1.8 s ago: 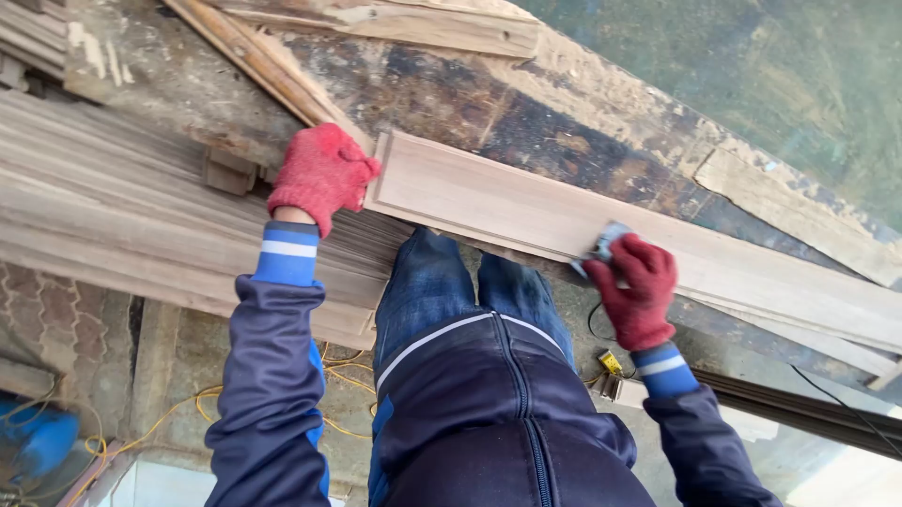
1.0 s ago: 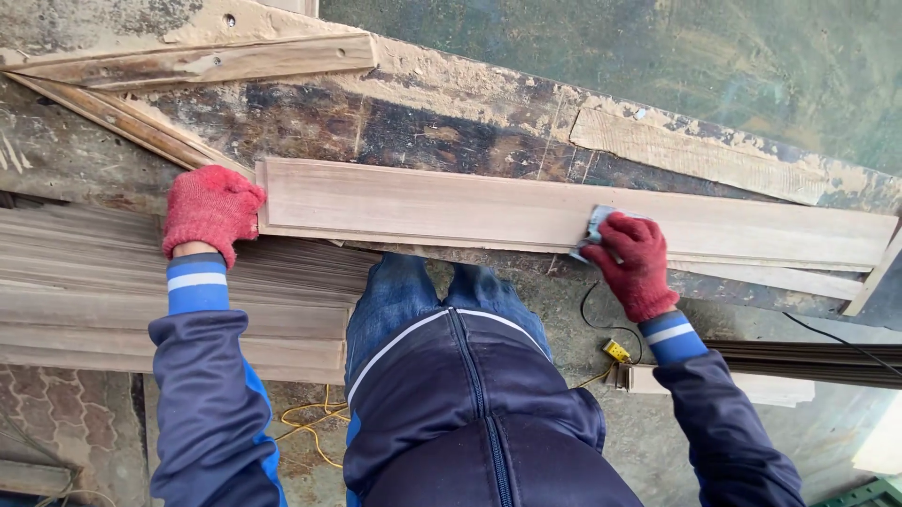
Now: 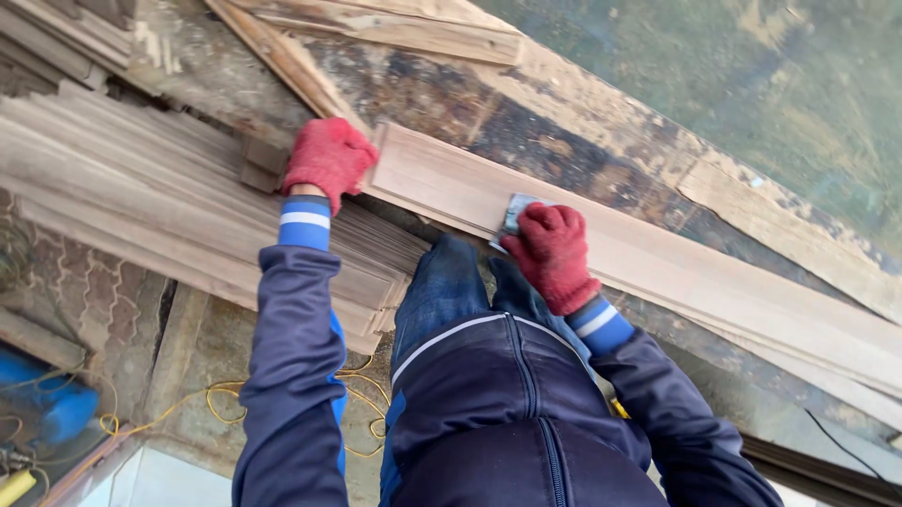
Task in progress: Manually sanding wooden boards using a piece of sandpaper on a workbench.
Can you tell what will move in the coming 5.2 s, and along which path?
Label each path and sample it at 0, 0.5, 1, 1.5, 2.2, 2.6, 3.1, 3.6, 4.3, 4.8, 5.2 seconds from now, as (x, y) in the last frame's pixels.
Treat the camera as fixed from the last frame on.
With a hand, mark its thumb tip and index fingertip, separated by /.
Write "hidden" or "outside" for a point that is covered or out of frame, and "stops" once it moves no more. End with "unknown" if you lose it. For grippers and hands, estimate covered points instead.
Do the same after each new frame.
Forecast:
blue-grey sandpaper piece: (519, 223) (426, 187) (401, 156) (408, 155) (427, 158) (667, 251) (709, 265) (712, 275) (713, 291) (609, 244) (633, 253)
long pale wooden board: (627, 253) (614, 258) (611, 250) (613, 250) (630, 255) (661, 265) (699, 278) (692, 273) stops
left hand: (367, 148)/(371, 155) (371, 164)/(379, 163) (372, 162)/(368, 164) (372, 155)/(364, 159) (374, 160)/(366, 158) (372, 153)/(354, 114) (533, 156)/(490, 115) (534, 152)/(489, 113) (541, 152)/(496, 109) (540, 149)/(502, 105) (541, 149)/(503, 103)
right hand: (498, 238)/(515, 225) (408, 205)/(425, 190) (385, 175)/(401, 134) (393, 177)/(408, 131) (411, 184)/(427, 134) (643, 266)/(678, 235) (685, 282)/(720, 250) (683, 296)/(711, 258) (690, 306)/(714, 279) (588, 264)/(606, 225) (614, 273)/(633, 238)

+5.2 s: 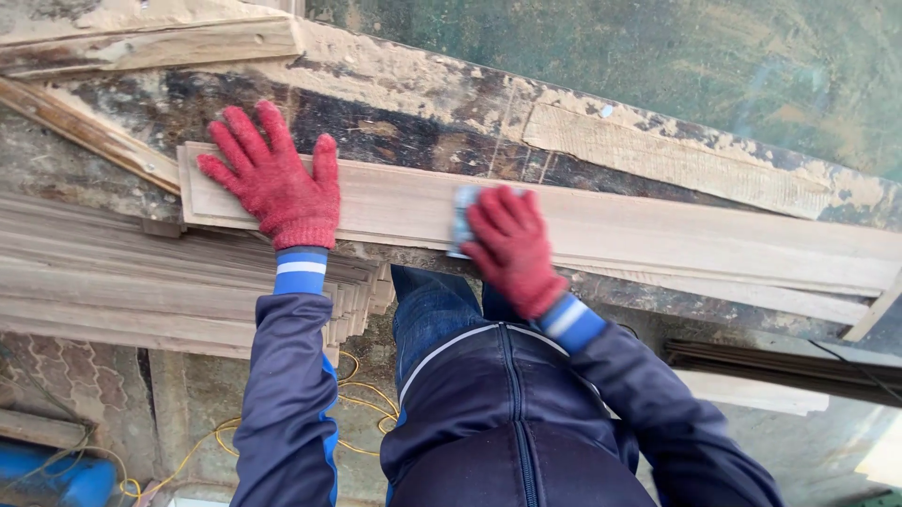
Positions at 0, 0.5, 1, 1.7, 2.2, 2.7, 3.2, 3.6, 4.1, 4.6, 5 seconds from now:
blue-grey sandpaper piece: (474, 221) (694, 242) (678, 240) (625, 221) (604, 215) (600, 211) (592, 208) (594, 202) (563, 200) (495, 194) (420, 195)
long pale wooden board: (538, 224) (557, 217) (577, 221) (566, 225) (552, 221) (541, 220) (531, 218) (532, 219) (519, 219) (504, 221) (466, 232)
left hand: (331, 139)/(263, 102) (332, 140)/(270, 102) (499, 149)/(466, 102) (496, 152)/(463, 108) (494, 150)/(460, 107) (494, 150)/(460, 108) (492, 149)/(457, 108) (490, 148)/(455, 107) (476, 145)/(452, 105) (375, 185)/(288, 149) (300, 248)/(192, 205)
right hand: (463, 248)/(466, 206) (673, 263)/(695, 229) (653, 260)/(678, 232) (600, 242)/(628, 195) (592, 224)/(606, 192) (600, 218)/(606, 198) (594, 210)/(599, 194) (599, 200)/(603, 188) (567, 199)/(573, 189) (495, 194)/(504, 180) (419, 194)/(431, 181)

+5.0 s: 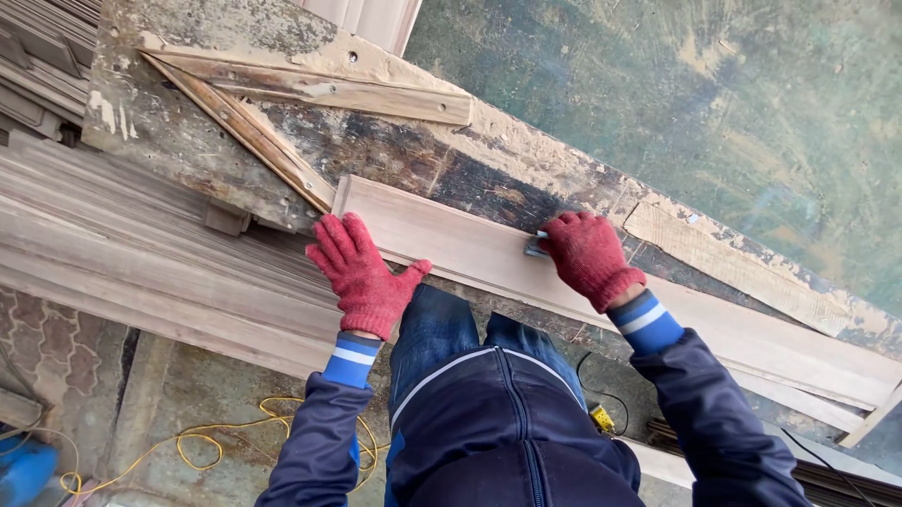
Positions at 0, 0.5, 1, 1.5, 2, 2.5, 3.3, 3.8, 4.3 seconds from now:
blue-grey sandpaper piece: (538, 245) (388, 197) (507, 232) (626, 307) (542, 289) (591, 302) (524, 270) (648, 306) (686, 327)
long pale wooden board: (589, 286) (564, 287) (574, 281) (606, 286) (609, 290) (606, 292) (615, 287) (619, 286) (603, 287)
left hand: (424, 270)/(350, 216) (420, 270)/(346, 216) (420, 269)/(346, 214) (475, 226)/(411, 175) (496, 210)/(460, 164) (496, 214)/(460, 167) (492, 212)/(466, 168) (503, 214)/(468, 170) (492, 212)/(475, 168)
right hand: (540, 244)/(550, 235) (395, 191)/(406, 188) (521, 230)/(524, 231) (623, 319)/(634, 278) (537, 297)/(556, 265) (576, 315)/(586, 291) (521, 287)/(509, 267) (636, 316)/(632, 299) (672, 339)/(677, 319)

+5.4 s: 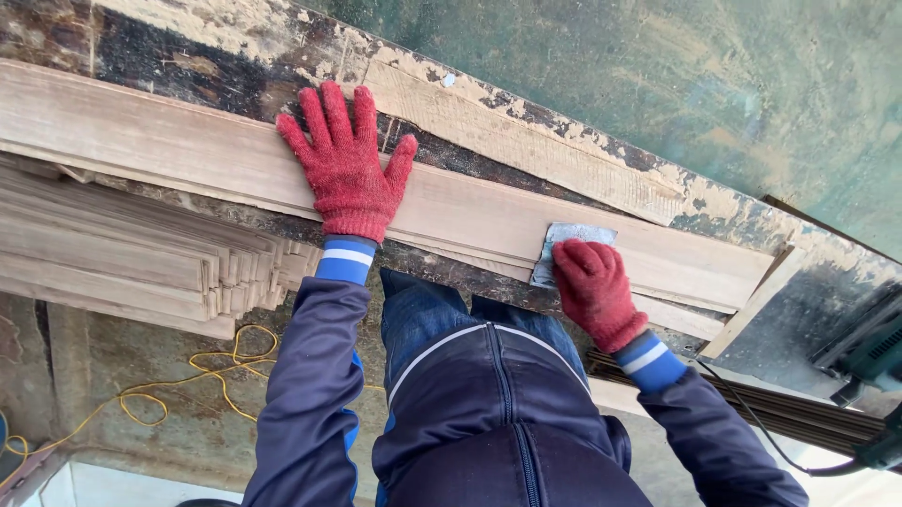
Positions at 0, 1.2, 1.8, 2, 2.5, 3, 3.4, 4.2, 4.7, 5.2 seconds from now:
blue-grey sandpaper piece: (569, 253) (573, 231) (547, 230) (441, 197) (576, 242) (424, 190) (348, 157) (475, 211) (647, 272) (565, 252)
long pale wooden board: (374, 186) (363, 189) (351, 193) (348, 191) (394, 200) (363, 184) (359, 177) (377, 178) (347, 195) (378, 204)
left hand: (413, 139)/(361, 86) (389, 131)/(348, 89) (374, 129)/(332, 89) (371, 129)/(327, 89) (238, 99)/(183, 52) (226, 97)/(187, 52) (223, 94)/(179, 48) (224, 85)/(181, 41) (448, 161)/(418, 113) (473, 177)/(443, 135)
right hand: (558, 271)/(555, 247) (559, 249)/(562, 219) (532, 250)/(530, 221) (426, 214)/(417, 188) (556, 256)/(562, 230) (408, 208)/(402, 176) (330, 178)/(322, 137) (450, 228)/(457, 195) (618, 279)/(636, 259) (544, 266)/(552, 244)

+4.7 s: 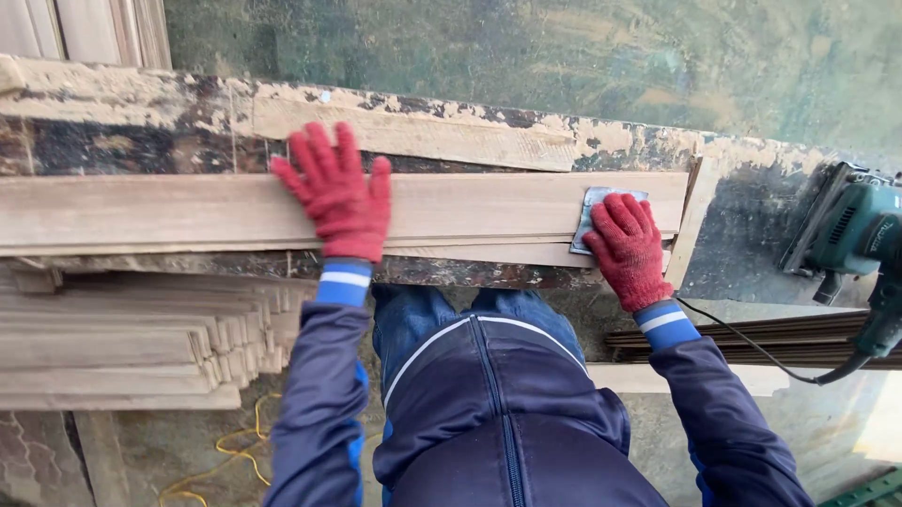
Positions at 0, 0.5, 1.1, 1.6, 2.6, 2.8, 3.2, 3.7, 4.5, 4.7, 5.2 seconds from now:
blue-grey sandpaper piece: (606, 221) (518, 219) (612, 219) (658, 214) (658, 194) (615, 198) (666, 215) (681, 203) (669, 249) (680, 246) (685, 236)
long pale wooden board: (299, 211) (327, 212) (345, 216) (345, 216) (336, 211) (336, 210) (335, 208) (336, 203) (391, 223) (415, 224) (421, 221)
left hand: (386, 161)/(343, 123) (412, 171)/(372, 138) (417, 170)/(379, 136) (413, 171)/(377, 136) (411, 169)/(371, 135) (410, 169)/(368, 137) (409, 166)/(367, 132) (412, 164)/(374, 127) (540, 228)/(495, 196) (535, 277)/(557, 193) (546, 269)/(563, 194)
right hand: (582, 235)/(591, 211) (502, 237)/(504, 215) (595, 238)/(600, 206) (640, 236)/(642, 205) (636, 206)/(642, 180) (586, 220)/(595, 195) (645, 224)/(659, 199) (664, 207)/(675, 189) (639, 267)/(662, 237) (650, 263)/(676, 234) (656, 254)/(686, 223)

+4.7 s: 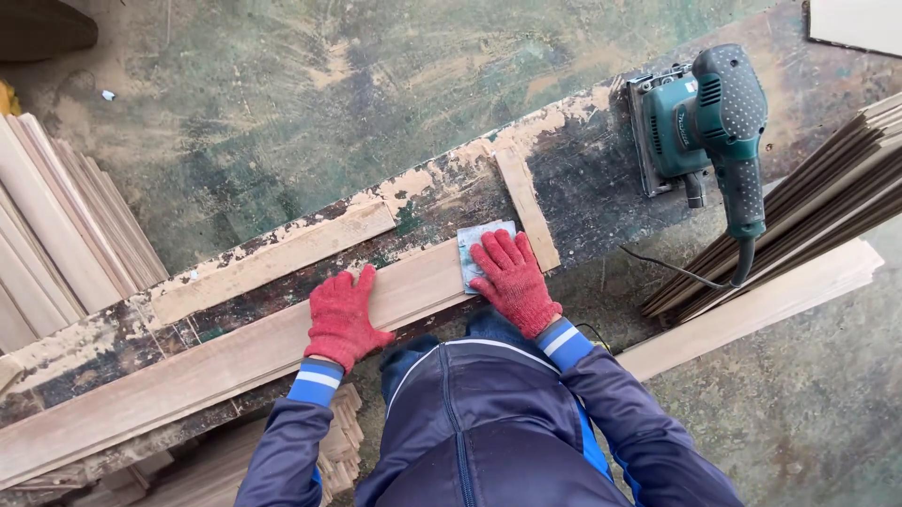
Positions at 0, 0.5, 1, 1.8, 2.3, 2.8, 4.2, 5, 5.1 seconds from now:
blue-grey sandpaper piece: (485, 255) (486, 244) (515, 205) (538, 184) (538, 219) (409, 275) (96, 430) (42, 450) (27, 454)
long pale wooden board: (237, 361) (238, 356) (284, 316) (278, 312) (304, 316) (279, 344) (68, 437) (64, 429) (79, 423)
left hand: (390, 340)/(371, 268) (393, 330)/(376, 265) (434, 296)/(400, 233) (426, 254)/(394, 230) (426, 260)/(393, 235) (240, 316)/(210, 313) (11, 466)/(18, 466) (4, 452)/(23, 454) (9, 448)/(28, 451)
right hand: (469, 282)/(472, 248) (473, 271)/(477, 235) (499, 229)/(506, 199) (519, 188)/(544, 174) (529, 233)/(546, 208) (414, 291)/(402, 258) (98, 454)/(95, 413) (47, 467)/(31, 435) (36, 472)/(13, 441)

